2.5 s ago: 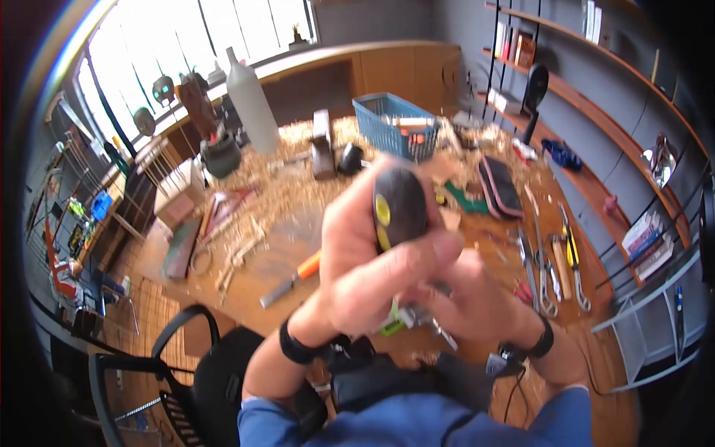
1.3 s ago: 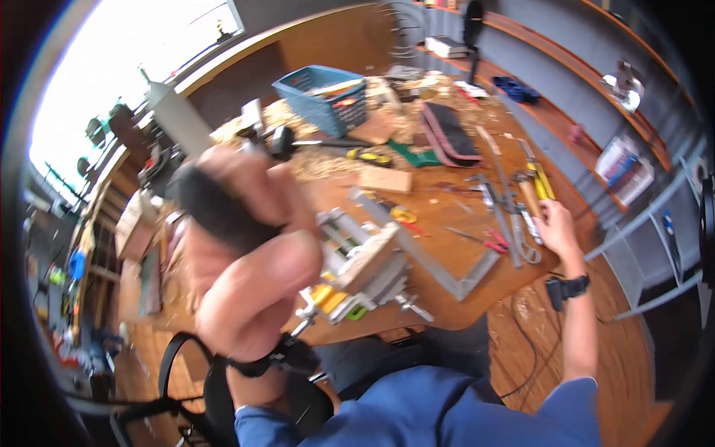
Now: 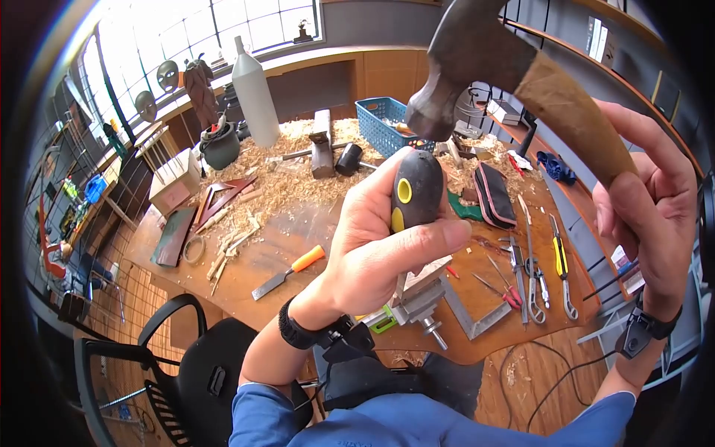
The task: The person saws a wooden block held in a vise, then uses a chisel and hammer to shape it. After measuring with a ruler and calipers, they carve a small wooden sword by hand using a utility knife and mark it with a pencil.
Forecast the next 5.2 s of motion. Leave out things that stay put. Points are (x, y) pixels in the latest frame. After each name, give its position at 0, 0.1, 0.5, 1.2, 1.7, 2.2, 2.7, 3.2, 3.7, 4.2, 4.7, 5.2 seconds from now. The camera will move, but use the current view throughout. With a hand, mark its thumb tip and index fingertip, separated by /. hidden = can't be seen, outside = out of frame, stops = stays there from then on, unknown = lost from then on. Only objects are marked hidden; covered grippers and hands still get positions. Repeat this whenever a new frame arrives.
black and yellow handled chisel: (413, 212) (416, 215) (416, 216) (421, 210) (421, 212) (424, 215) (423, 214) (291, 230) (260, 220) (292, 219) (309, 219) (309, 219)
wooden handled claw hammer: (542, 95) (533, 102) (535, 104) (556, 91) (560, 88) (597, 65) (611, 58) (618, 209) (578, 276) (566, 279) (547, 276) (547, 275)
orange handled chisel: (290, 270) (290, 270) (290, 270) (290, 270) (290, 270) (290, 270) (290, 270) (290, 270) (290, 270) (290, 270) (299, 221) (340, 202)
left hand: (462, 235)/(437, 207) (461, 238)/(438, 210) (463, 236)/(438, 209) (468, 230)/(437, 213) (468, 230)/(440, 218) (469, 232)/(443, 223) (465, 233)/(443, 223) (189, 189)/(207, 190) (207, 173)/(209, 181) (294, 226)/(300, 207) (288, 238)/(289, 216) (285, 151)/(323, 119)
right hand: (617, 165)/(590, 98) (609, 173)/(583, 101) (608, 183)/(586, 101) (607, 181)/(586, 93) (612, 176)/(589, 83) (630, 160)/(603, 83) (611, 170)/(592, 74) (618, 252)/(630, 212) (581, 301)/(589, 280) (568, 305)/(577, 285) (549, 302)/(558, 283) (548, 301)/(558, 282)

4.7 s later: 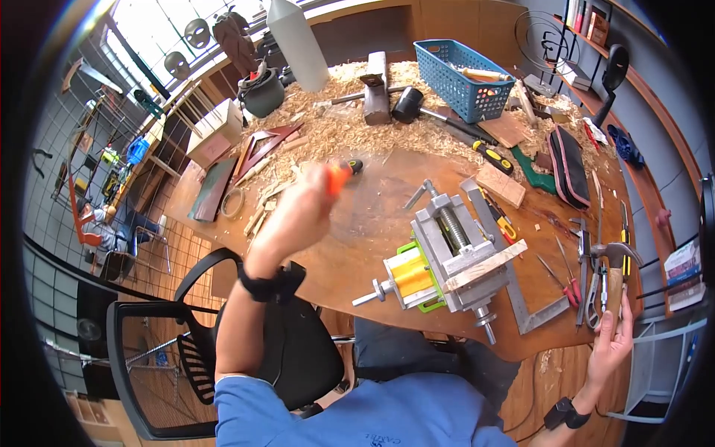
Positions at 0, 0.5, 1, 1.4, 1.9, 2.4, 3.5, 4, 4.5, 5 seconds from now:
wooden handled claw hammer: (614, 282) (616, 281) (619, 290) (615, 287) (615, 288) (613, 288) (612, 287) (609, 286) (648, 262) hidden
orange handled chisel: (333, 184) (382, 178) (449, 232) (413, 283) (426, 276) (429, 275) (437, 283) (406, 312) (434, 243) (489, 231)
left hand: (330, 196)/(332, 171) (285, 90)/(355, 41) (342, 136)/(359, 191) (420, 314)/(385, 316) (457, 299)/(399, 305) (462, 298)/(412, 303) (509, 323)/(443, 319) (408, 428)/(417, 376) (495, 259)/(481, 245) (531, 227)/(522, 210)
right hand: (609, 313)/(623, 292) (609, 312)/(623, 292) (611, 320)/(626, 299) (607, 316)/(624, 294) (608, 317)/(624, 296) (607, 316)/(624, 295) (606, 317)/(623, 296) (603, 315)/(620, 293) (645, 306)/(663, 264) unknown

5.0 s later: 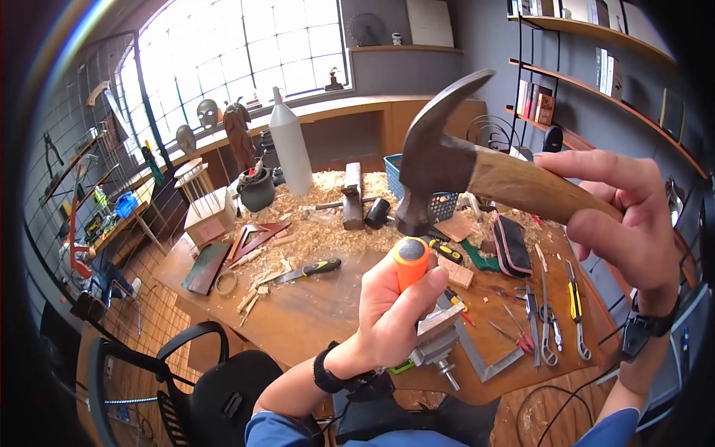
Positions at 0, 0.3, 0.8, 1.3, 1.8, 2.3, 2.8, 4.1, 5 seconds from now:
wooden handled claw hammer: (503, 179) (487, 191) (500, 181) (522, 172) (425, 178) (450, 177) (476, 176) (592, 319) (560, 297)
orange handled chisel: (411, 270) (411, 276) (414, 275) (417, 266) (414, 266) (420, 268) (420, 270) (257, 304) (326, 297)
left hand: (434, 273)/(433, 269) (434, 275)/(432, 272) (439, 276)/(434, 274) (441, 272)/(440, 275) (439, 269)/(439, 268) (443, 272)/(441, 274) (434, 275)/(434, 278) (257, 283)/(258, 287) (336, 311)/(343, 300)
right hand: (568, 221)/(541, 154) (551, 225)/(522, 165) (562, 218)/(536, 148) (587, 214)/(570, 148) (604, 182)/(592, 134) (581, 209)/(565, 174) (568, 230)/(561, 139) (593, 336)/(598, 320) (565, 312)/(567, 294)

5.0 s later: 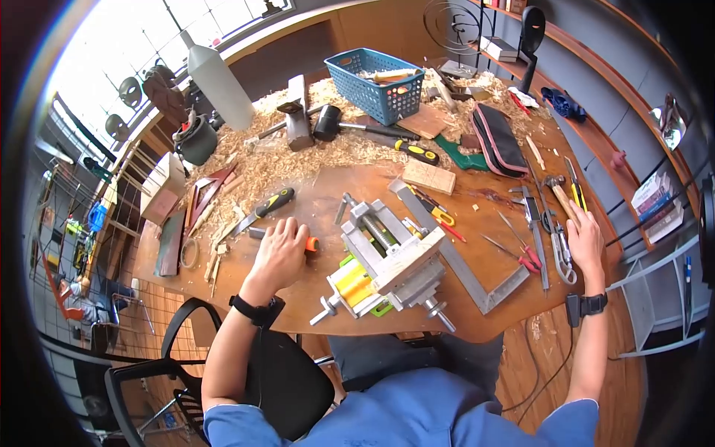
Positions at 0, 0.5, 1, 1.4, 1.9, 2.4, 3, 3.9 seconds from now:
narrow metal hand saw: (545, 210) (545, 210) (545, 210) (543, 216) (531, 330) (398, 287) (399, 278) (400, 275)
left hand: (297, 253)/(302, 238) (349, 320)/(331, 273) (342, 306)/(323, 264) (353, 295)/(327, 262) (381, 298)/(366, 287) (385, 281)/(403, 288) (400, 278)/(401, 288) (397, 270)/(389, 261)
right hand: (573, 222)/(573, 200) (576, 218)/(578, 202) (561, 246)/(565, 233) (548, 248)/(553, 239) (525, 356)/(530, 322) (433, 375)/(432, 342) (454, 363)/(447, 329) (473, 366)/(448, 346)

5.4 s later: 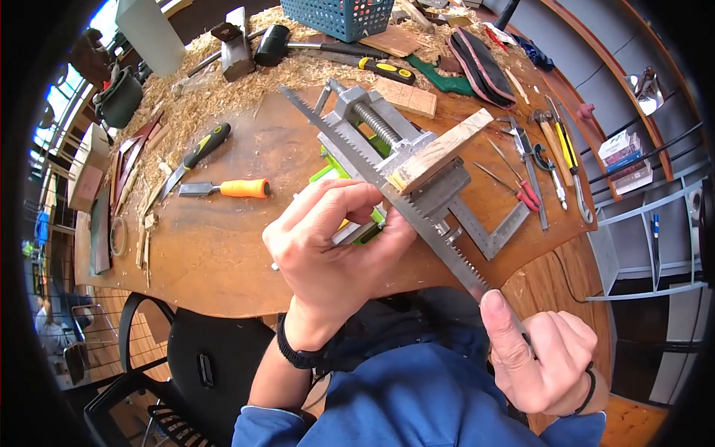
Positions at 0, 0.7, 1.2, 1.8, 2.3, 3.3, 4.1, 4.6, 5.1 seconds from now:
narrow metal hand saw: (402, 207) (399, 204) (606, 197) (563, 157) (560, 148) (563, 138) stops
left hand: (391, 205)/(377, 199) (395, 206)/(379, 205) (352, 198)/(344, 173) (349, 206)/(372, 182) (356, 193)/(375, 177) (357, 170)/(355, 168) (321, 171)/(316, 131) (368, 197)/(378, 162) (336, 184)/(342, 171)
right hand: (515, 323)/(492, 292) (506, 313)/(473, 277) (593, 265)/(615, 207) (554, 207)/(566, 188) (551, 208)/(562, 188) stops

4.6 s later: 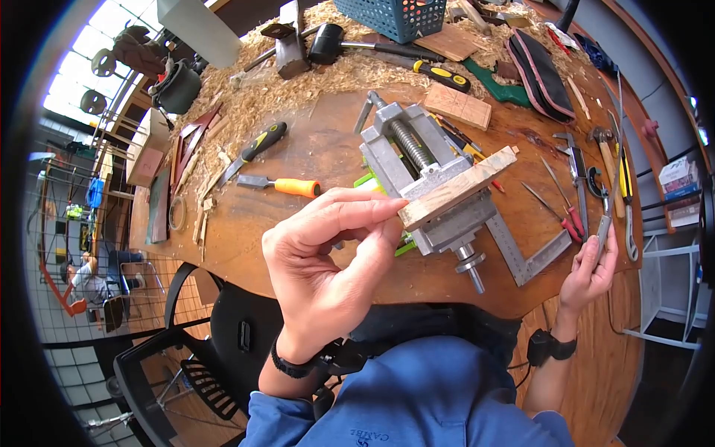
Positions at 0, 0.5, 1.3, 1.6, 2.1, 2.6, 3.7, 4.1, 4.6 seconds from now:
narrow metal hand saw: (618, 168) (617, 167) (446, 240) (443, 250) (449, 263) (439, 280) (463, 282) (448, 249) (651, 152)
left hand: (387, 231)/(397, 202) (361, 215)/(367, 204) (398, 236)/(388, 230) (399, 232)/(387, 224) (401, 230)/(390, 223) (401, 234)/(391, 233) (424, 240)/(415, 239) (411, 235)/(400, 233) (407, 237)/(397, 235)
right hand: (594, 240)/(606, 221) (595, 238)/(607, 219) (500, 377)/(482, 355) (482, 402)/(479, 373) (482, 418)/(483, 387) (478, 413)/(485, 379) (519, 382)/(518, 351) (499, 346)/(510, 307) (603, 310)/(624, 250)

